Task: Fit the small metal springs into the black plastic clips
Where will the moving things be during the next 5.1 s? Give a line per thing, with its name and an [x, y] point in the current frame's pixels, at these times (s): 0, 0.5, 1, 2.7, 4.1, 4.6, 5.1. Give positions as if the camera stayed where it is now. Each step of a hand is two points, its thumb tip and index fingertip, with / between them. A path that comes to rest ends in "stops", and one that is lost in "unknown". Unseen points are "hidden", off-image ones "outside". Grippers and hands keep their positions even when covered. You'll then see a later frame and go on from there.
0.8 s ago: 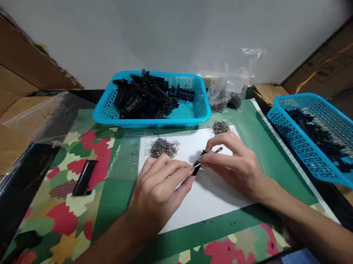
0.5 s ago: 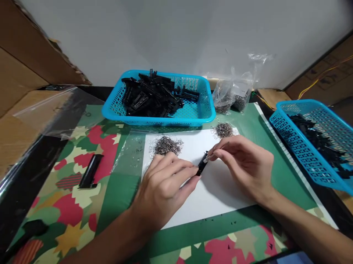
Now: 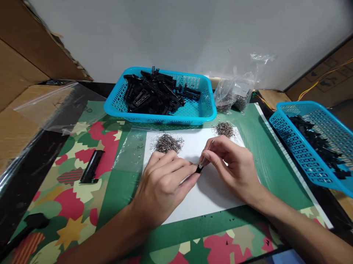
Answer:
left hand: [197, 171]/[199, 171] [196, 173]/[196, 176] [194, 172]/[198, 173] [183, 180]/[200, 189] [199, 167]/[205, 167] [193, 159]/[191, 163] [197, 163]/[192, 160]
right hand: [206, 153]/[206, 158] [206, 157]/[204, 166] [212, 152]/[209, 152] [187, 107]/[181, 102] [236, 127]/[232, 129] [222, 146]/[221, 143] [222, 148]/[221, 150]

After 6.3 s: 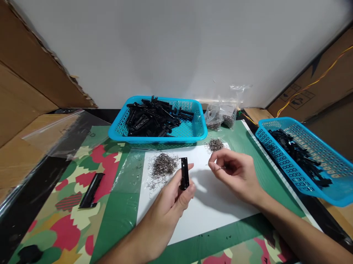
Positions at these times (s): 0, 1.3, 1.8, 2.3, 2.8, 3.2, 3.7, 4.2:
black plastic clip: [185, 174] [196, 188] [196, 188] [196, 189] [198, 190] stops
small metal spring: [215, 161] [199, 173] [198, 173] [198, 174] hidden hidden hidden hidden
left hand: [193, 188]/[193, 168] [206, 202]/[189, 206] [207, 203]/[190, 206] [206, 202]/[189, 206] [206, 203]/[188, 207] stops
right hand: [210, 166]/[212, 169] [204, 176]/[200, 178] [203, 177]/[201, 180] [202, 177]/[202, 182] [209, 164]/[197, 166] [209, 158]/[207, 162] [202, 165]/[201, 170] [201, 166]/[201, 173]

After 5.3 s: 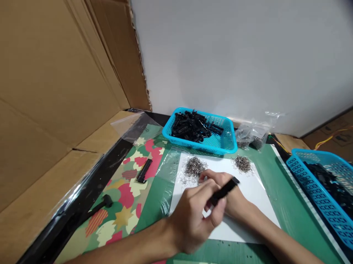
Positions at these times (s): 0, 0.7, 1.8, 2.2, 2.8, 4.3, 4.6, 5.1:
black plastic clip: [223, 191] [206, 161] [207, 164] [211, 170] [212, 172] [227, 173] [224, 174] [222, 183]
small metal pin: hidden [221, 168] [220, 172] [218, 179] [215, 184] hidden hidden hidden
left hand: [222, 199]/[223, 205] [219, 169]/[213, 173] [210, 168]/[211, 183] [212, 175]/[213, 177] [212, 176]/[212, 177] [220, 179]/[216, 174] [216, 182]/[216, 178] [217, 187]/[217, 187]
right hand: [205, 187]/[201, 184] [223, 168]/[221, 175] [225, 176]/[222, 176] [221, 182]/[217, 182] [219, 187]/[213, 187] [231, 170]/[232, 171] [237, 158]/[230, 162] [228, 170]/[227, 175]

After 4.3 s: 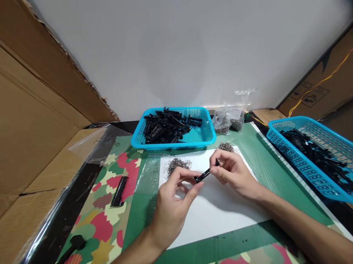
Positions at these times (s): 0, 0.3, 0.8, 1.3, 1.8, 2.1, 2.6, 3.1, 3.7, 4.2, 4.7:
black plastic clip: [206, 173] [207, 173] [206, 184] [205, 186] [204, 185] [212, 176] [210, 176] [291, 117] hidden hidden hidden
thin metal pick tool: hidden hidden [216, 163] [209, 169] [208, 171] [238, 138] hidden hidden hidden hidden hidden
left hand: [201, 182]/[198, 177] [200, 184]/[200, 180] [203, 189]/[203, 188] [204, 189]/[204, 192] [202, 187]/[202, 192] [203, 186]/[206, 183] [202, 185]/[205, 180] [196, 183]/[207, 179] [196, 190]/[209, 194] [193, 202]/[207, 209] [193, 203]/[206, 211]
right hand: [208, 171]/[212, 169] [215, 154]/[211, 158] [208, 169]/[209, 174] [203, 178]/[204, 185] [202, 180]/[203, 189] [232, 142]/[226, 147] [218, 169]/[215, 165] [298, 116]/[298, 119] [302, 117]/[317, 131] [193, 125]/[192, 123] [198, 120]/[194, 121]

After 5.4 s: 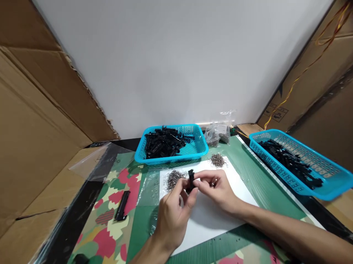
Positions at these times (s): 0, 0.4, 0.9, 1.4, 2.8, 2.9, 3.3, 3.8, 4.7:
black plastic clip: [190, 180] [194, 184] [202, 193] [204, 191] [196, 192] [197, 192] [198, 194] [199, 194] [209, 191]
small metal spring: hidden hidden [225, 165] [222, 173] [205, 191] [205, 190] [206, 193] [213, 179] [214, 179]
left hand: [195, 188]/[193, 189] [195, 187]/[199, 196] [202, 196]/[208, 190] [203, 197]/[212, 194] [203, 194]/[206, 196] [203, 195]/[206, 199] [202, 195]/[205, 197] [201, 196]/[201, 183] [207, 202]/[211, 194]
right hand: [193, 183]/[189, 182] [205, 167]/[206, 174] [224, 166]/[226, 168] [221, 176]/[225, 177] [209, 194]/[206, 193] [210, 195]/[206, 193] [213, 198]/[209, 196] [214, 182]/[214, 184] [216, 181]/[216, 184]

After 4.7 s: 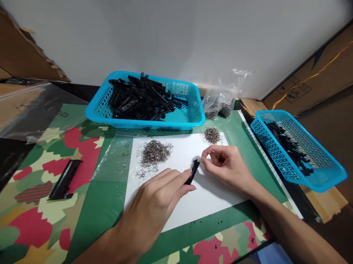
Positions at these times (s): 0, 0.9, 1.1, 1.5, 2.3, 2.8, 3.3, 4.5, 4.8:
black plastic clip: [192, 172] [196, 176] [195, 177] [194, 177] [192, 176] [192, 175] [192, 175] [210, 222] [221, 242]
left hand: [189, 185]/[195, 176] [193, 189]/[198, 183] [194, 188]/[199, 178] [194, 189]/[199, 177] [187, 187]/[197, 179] [188, 187]/[198, 174] [187, 185]/[196, 176] [210, 235]/[218, 221] [215, 250]/[224, 245]
right hand: [203, 162]/[203, 165] [205, 166]/[204, 170] [205, 165]/[204, 170] [205, 164]/[204, 170] [212, 152]/[203, 152] [209, 144]/[206, 152] [204, 152]/[201, 159] [186, 159]/[180, 163] [157, 181]/[152, 179]

